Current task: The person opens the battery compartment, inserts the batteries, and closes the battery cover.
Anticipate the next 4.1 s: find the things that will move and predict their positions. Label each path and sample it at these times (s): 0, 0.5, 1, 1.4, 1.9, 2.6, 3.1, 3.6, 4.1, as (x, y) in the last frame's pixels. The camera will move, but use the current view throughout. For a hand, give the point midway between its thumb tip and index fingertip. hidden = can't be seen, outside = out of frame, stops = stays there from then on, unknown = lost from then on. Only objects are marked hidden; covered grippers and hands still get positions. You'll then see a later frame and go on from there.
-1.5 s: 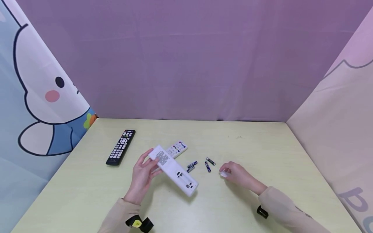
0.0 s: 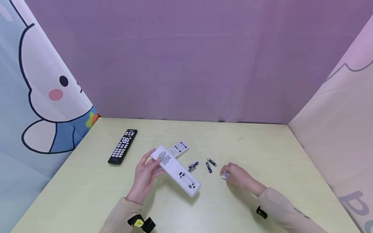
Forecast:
blue battery: (209, 168) (209, 168) (209, 168) (209, 167) (209, 166) (206, 164) (204, 162) (202, 164) (201, 166)
right hand: (223, 178) (215, 172) (208, 166) (207, 165) (205, 165) (204, 164) (201, 162) (200, 162) (198, 164)

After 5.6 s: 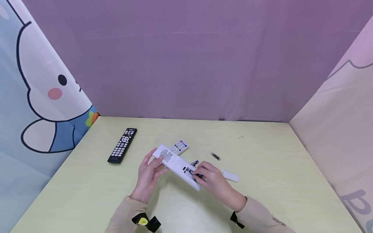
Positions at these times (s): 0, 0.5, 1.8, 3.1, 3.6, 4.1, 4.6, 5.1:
white remote with QR code: (178, 167) (177, 167) (178, 169) (179, 170) (177, 171) (174, 172) stops
blue battery: (195, 173) (193, 174) (194, 176) (192, 177) (189, 178) (186, 178) stops
left hand: (157, 154) (156, 154) (158, 155) (157, 157) (155, 157) (152, 159) stops
right hand: (192, 176) (198, 176) (196, 179) (194, 180) (194, 171) (193, 164) stops

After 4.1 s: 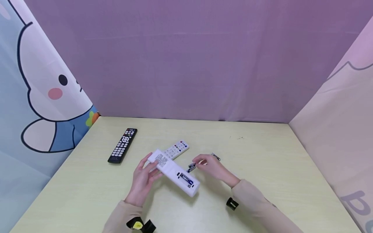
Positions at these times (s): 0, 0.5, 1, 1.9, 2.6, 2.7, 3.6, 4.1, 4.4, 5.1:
blue battery: (192, 164) (194, 164) (194, 164) (193, 164) (194, 159) (194, 159) (195, 164) (193, 170) (191, 171) (189, 175)
blue battery: (192, 169) (192, 169) (192, 169) (195, 174) stops
right hand: (194, 164) (194, 163) (194, 165) (194, 165) (192, 159) (192, 160) (192, 164) (192, 170) (191, 169) (185, 173)

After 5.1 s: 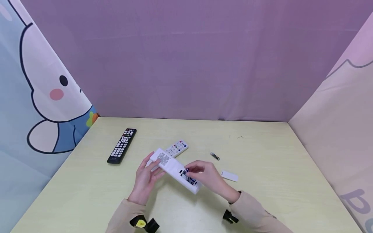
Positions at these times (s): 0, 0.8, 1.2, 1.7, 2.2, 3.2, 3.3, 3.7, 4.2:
blue battery: (188, 173) (190, 175) (188, 179) (189, 179) (189, 181) (189, 181) (189, 181) (187, 181) (186, 181)
right hand: (184, 172) (184, 177) (184, 184) (185, 184) (186, 186) (187, 187) (188, 186) (196, 180) (208, 175)

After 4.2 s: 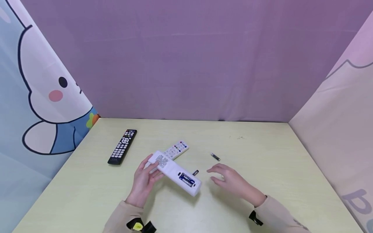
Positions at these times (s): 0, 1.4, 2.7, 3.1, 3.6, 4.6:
white battery cover: hidden (227, 175) (224, 173) (220, 170) (215, 169) (203, 167)
right hand: (209, 176) (224, 176) (221, 173) (217, 171) (211, 169) (200, 167)

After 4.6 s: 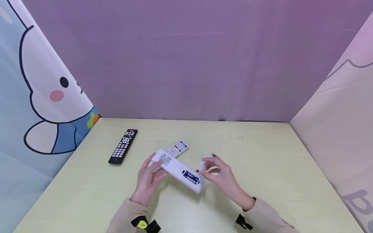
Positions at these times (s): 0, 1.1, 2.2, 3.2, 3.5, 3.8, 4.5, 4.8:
white battery cover: (203, 167) (197, 171) (194, 174) (194, 176) stops
right hand: (200, 167) (194, 170) (190, 176) (189, 177) (190, 178) stops

